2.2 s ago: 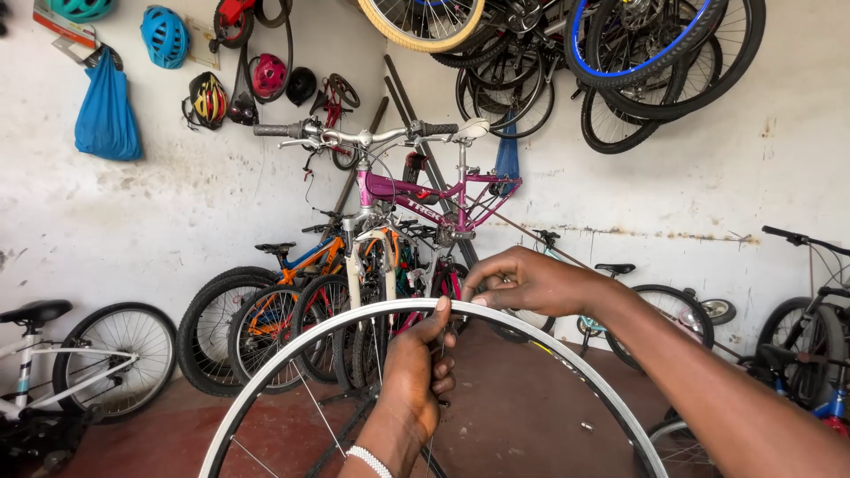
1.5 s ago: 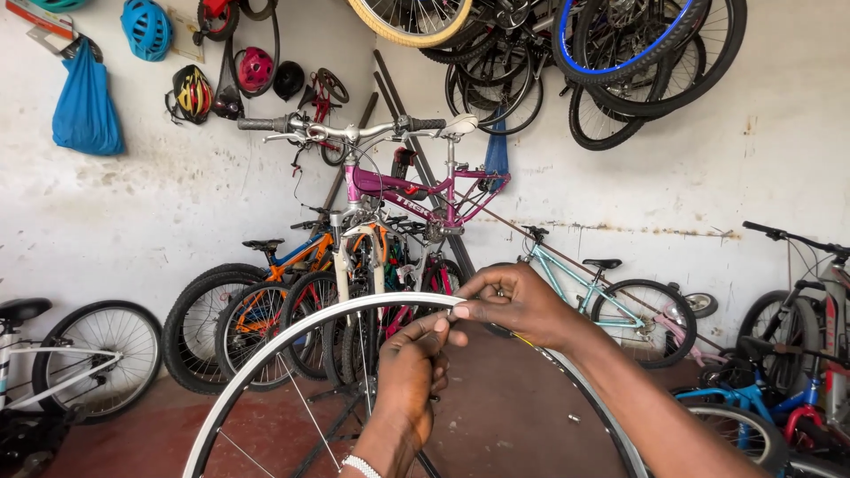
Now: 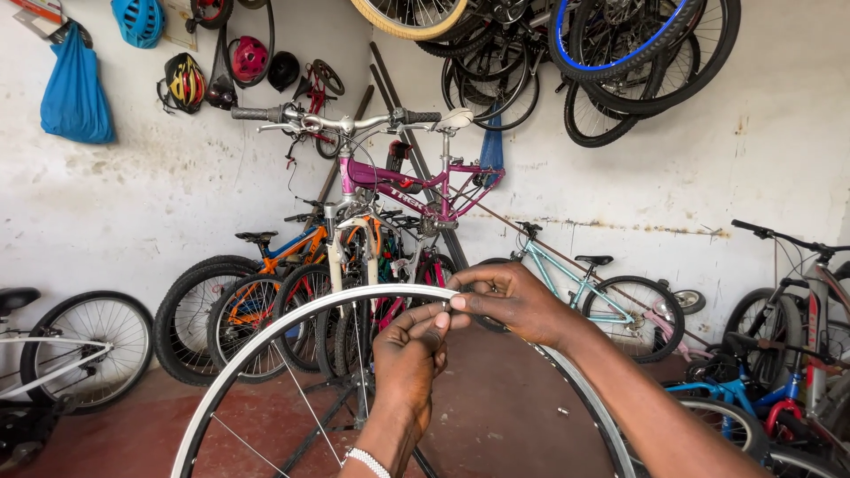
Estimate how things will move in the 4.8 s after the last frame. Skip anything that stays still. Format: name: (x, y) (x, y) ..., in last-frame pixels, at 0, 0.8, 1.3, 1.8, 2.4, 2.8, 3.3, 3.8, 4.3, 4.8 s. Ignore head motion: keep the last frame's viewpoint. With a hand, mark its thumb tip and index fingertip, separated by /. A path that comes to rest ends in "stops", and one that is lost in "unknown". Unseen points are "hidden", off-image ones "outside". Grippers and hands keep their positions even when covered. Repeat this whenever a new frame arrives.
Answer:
silver-rimmed bicycle wheel: (404, 402) (405, 403) (410, 401) (407, 399) (405, 403) (405, 404) (404, 401) (413, 421) (411, 419) (403, 403)
thin metal spoke: (442, 328) hidden hidden hidden (445, 333) (444, 334) (442, 333) (442, 351) (443, 351) (435, 354)
left hand: (448, 315)/(450, 308) (450, 309)/(450, 311) (448, 306)/(445, 308) (433, 313)/(438, 307) (448, 308)/(445, 311) (447, 320)/(447, 311) (444, 318)/(457, 312) (452, 311)/(452, 314) (457, 310)/(455, 316) (431, 308)/(450, 313)
right hand: (452, 298)/(444, 298) (455, 297)/(446, 300) (451, 297)/(446, 298) (437, 283)/(437, 298) (438, 285)/(444, 304) (439, 288)/(446, 303) (441, 286)/(451, 302) (448, 289)/(465, 301) (439, 291)/(460, 306) (443, 286)/(468, 306)

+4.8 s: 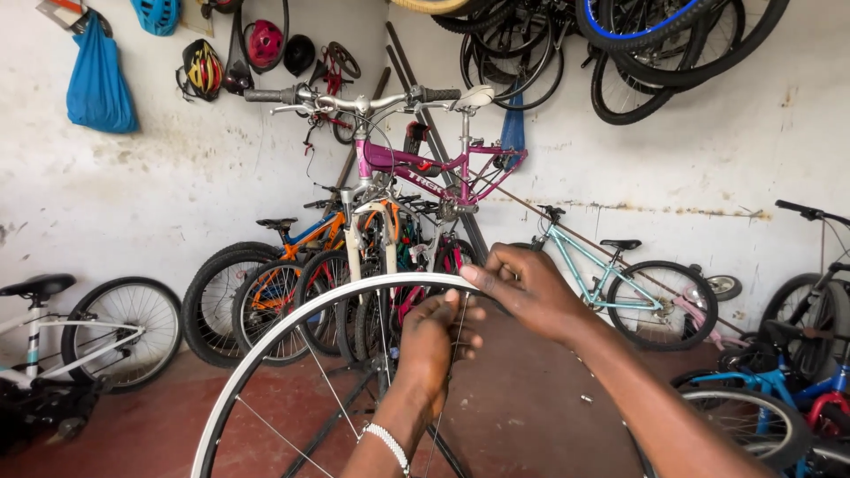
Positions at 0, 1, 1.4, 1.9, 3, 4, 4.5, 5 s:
silver-rimmed bicycle wheel: (424, 397) (399, 392) (399, 397) (401, 394) (401, 428) (408, 436) (400, 448) (398, 449)
thin metal spoke: (457, 345) (456, 369) (455, 368) (458, 366) (447, 393) (446, 395) (437, 390) (435, 390)
left hand: (452, 295)/(473, 302) (481, 306)/(476, 310) (474, 302)/(479, 307) (463, 304)/(487, 313) outside outside/(427, 474) outside/(419, 468) outside/(417, 462)
right hand: (467, 272)/(494, 293) (476, 270)/(513, 293) (477, 270)/(509, 297) (480, 272)/(514, 298) (480, 286)/(519, 306) (603, 368)/(576, 401) outside outside

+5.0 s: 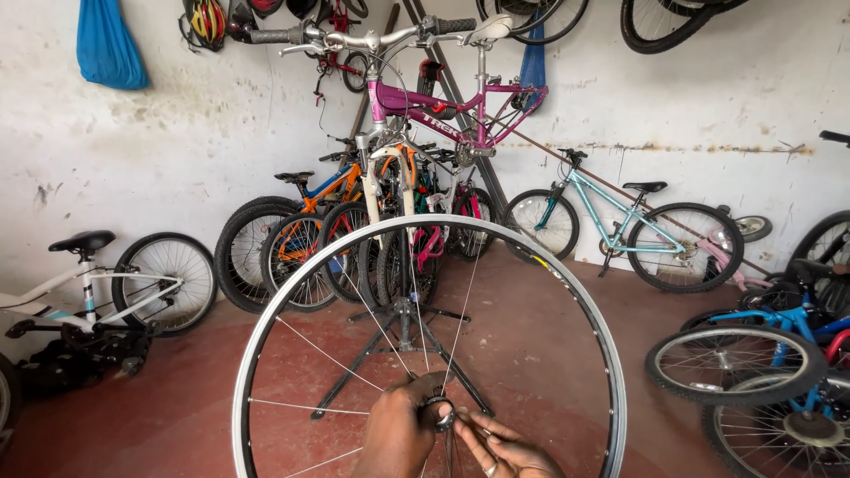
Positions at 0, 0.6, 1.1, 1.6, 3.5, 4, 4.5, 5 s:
silver-rimmed bicycle wheel: (430, 366) (432, 365) (429, 362) (430, 360) (416, 340) (415, 334) stops
thin metal spoke: (462, 316) (465, 317) (462, 315) (464, 314) (458, 308) (461, 294) (464, 305) (463, 301)
thin metal spoke: (450, 451) (449, 449) (448, 448) (447, 447) (514, 375) (513, 352) (518, 349) (513, 322)
left hand: (444, 404)/(448, 378) (424, 424)/(434, 334) (427, 426)/(447, 367) (428, 422)/(445, 358) (457, 395)/(445, 399) (460, 360)/(465, 377) (485, 381)/(474, 382) (482, 376)/(473, 375)

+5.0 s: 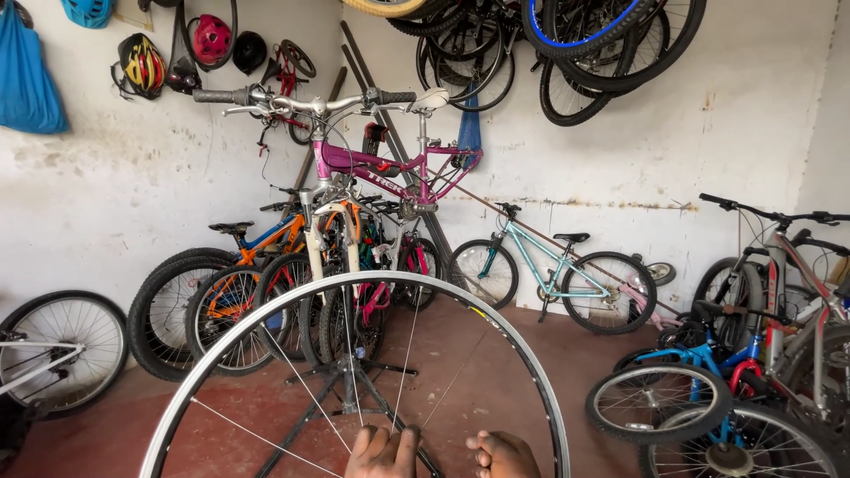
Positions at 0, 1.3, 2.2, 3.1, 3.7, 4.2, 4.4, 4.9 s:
silver-rimmed bicycle wheel: (356, 396) (354, 397) (357, 394) (357, 392) (360, 378) (359, 356) (362, 350) (396, 339)
thin metal spoke: (406, 358) (405, 362) (408, 363) (408, 360) (404, 352) (384, 335) (378, 330) (348, 317)
thin metal spoke: (456, 377) (452, 380) (452, 381) (443, 392) (443, 389) (452, 323) (450, 306) (418, 284)
left hand: (426, 437)/(417, 437) (415, 448)/(414, 436) (413, 445)/(414, 440) (426, 436)/(414, 439) (419, 429)/(411, 430) (446, 342)/(445, 348) (451, 292)/(464, 295) (419, 270)/(423, 261)
right hand: (482, 430)/(467, 444) (493, 455)/(476, 454) (501, 348)/(486, 336) (499, 333)/(486, 335) (502, 300)/(504, 290) (479, 275)/(480, 266) (477, 267)/(477, 256) (431, 242)/(420, 239)

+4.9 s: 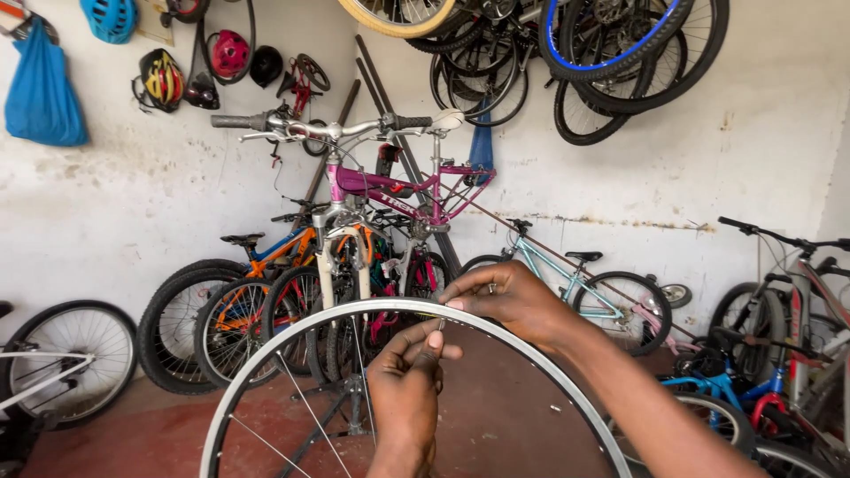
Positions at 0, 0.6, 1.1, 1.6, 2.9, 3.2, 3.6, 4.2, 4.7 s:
silver-rimmed bicycle wheel: (414, 412) (401, 397) (379, 413) (379, 412) (372, 425) stops
thin metal spoke: (364, 385) (345, 381) (325, 397) (328, 393) (324, 398) stops
thin metal spoke: (437, 348) (426, 338) (401, 347) (400, 346) (400, 350) (401, 352) (401, 350) (406, 350) (409, 352)
left hand: (439, 333)/(443, 321) (425, 329)/(431, 314) (400, 341)/(407, 322) (398, 340)/(409, 320) (400, 348)/(408, 324) (400, 347)/(411, 325) (401, 344)/(408, 325) (407, 328)/(414, 340) (413, 330)/(407, 333)
right hand: (453, 306)/(440, 300) (436, 299)/(424, 295) (418, 309)/(406, 305) (419, 308)/(403, 306) (411, 329)/(412, 321) (408, 329)/(410, 323) (410, 327)/(411, 323) (413, 317)/(407, 322) (416, 316)/(408, 319)

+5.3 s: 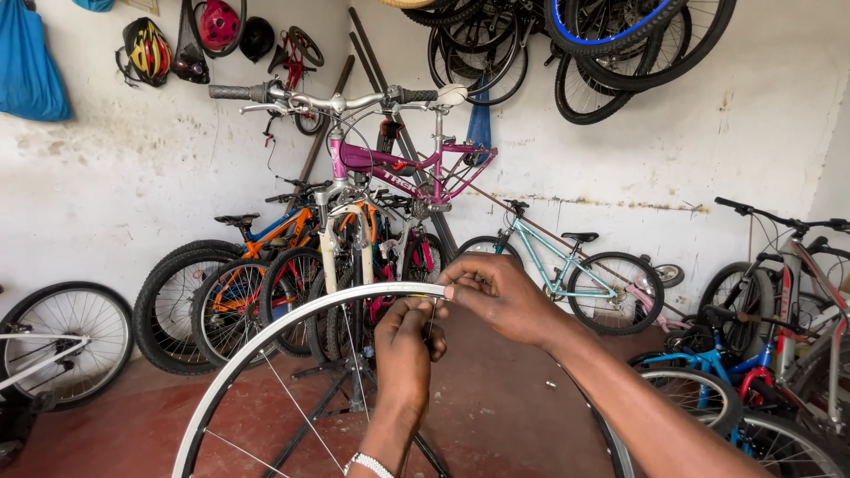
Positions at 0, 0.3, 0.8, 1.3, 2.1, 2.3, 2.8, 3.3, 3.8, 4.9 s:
thin metal spoke: (357, 372) (359, 372) (362, 372) (362, 373) (360, 365) (361, 367) (367, 367) (373, 369) (377, 376) (378, 333)
thin metal spoke: (430, 329) (437, 325) (440, 325) (441, 326) (428, 353) (430, 356) (436, 357) (443, 351) (450, 343) (447, 363)
left hand: (424, 310)/(436, 307) (437, 302)/(439, 309) (440, 304)/(439, 306) (444, 304)/(443, 306) (435, 302)/(450, 306) (449, 307)/(443, 305) (446, 309)/(447, 309) (446, 308)/(450, 314) (443, 308)/(462, 320) (440, 343)/(439, 354)
right hand: (445, 289)/(439, 291) (445, 290)/(437, 292) (445, 290)/(441, 294) (448, 289)/(440, 290) (451, 287)/(441, 291) (449, 289)/(442, 291) (458, 292)/(447, 295) (462, 294)/(451, 296) (467, 297)/(454, 297) (476, 301)/(464, 297)

